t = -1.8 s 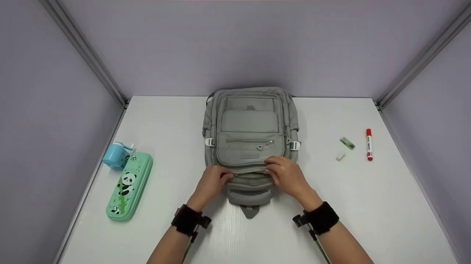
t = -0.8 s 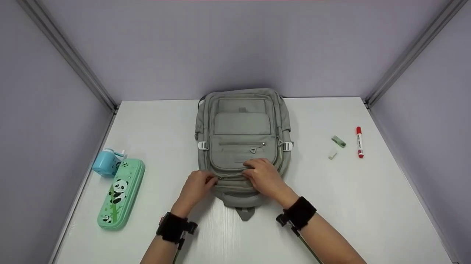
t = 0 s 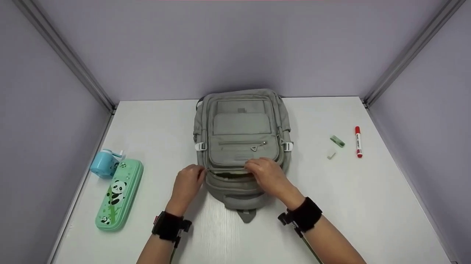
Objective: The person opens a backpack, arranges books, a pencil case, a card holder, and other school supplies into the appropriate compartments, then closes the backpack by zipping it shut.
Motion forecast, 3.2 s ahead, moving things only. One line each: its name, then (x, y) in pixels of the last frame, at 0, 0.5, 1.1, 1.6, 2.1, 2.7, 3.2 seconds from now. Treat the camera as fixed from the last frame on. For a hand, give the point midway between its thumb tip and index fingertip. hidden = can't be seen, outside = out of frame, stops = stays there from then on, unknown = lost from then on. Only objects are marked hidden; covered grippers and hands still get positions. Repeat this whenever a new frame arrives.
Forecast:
left hand: (203, 171) (199, 158) (197, 144) (196, 136) (212, 134) (223, 151) (212, 127)
right hand: (245, 168) (251, 164) (256, 162) (256, 160) (253, 151) (245, 153) (256, 142)

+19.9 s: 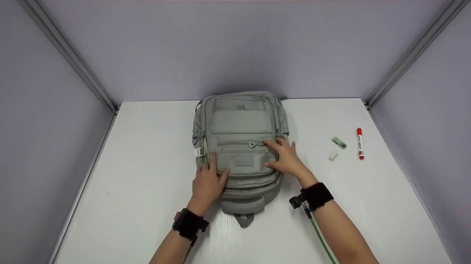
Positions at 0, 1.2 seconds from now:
left hand: (219, 159) (200, 136)
right hand: (264, 152) (236, 138)

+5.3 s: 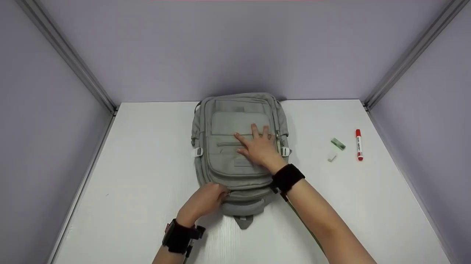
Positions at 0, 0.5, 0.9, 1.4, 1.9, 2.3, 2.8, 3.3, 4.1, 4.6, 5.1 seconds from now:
left hand: (223, 198) (224, 191) (228, 190) (222, 188) (223, 186) (223, 185) (223, 186) (223, 186) (246, 183) stops
right hand: (235, 142) (227, 188) (224, 198) (225, 192) (234, 193) (243, 191) (261, 189) (279, 182) (282, 178) (283, 176) (287, 164)

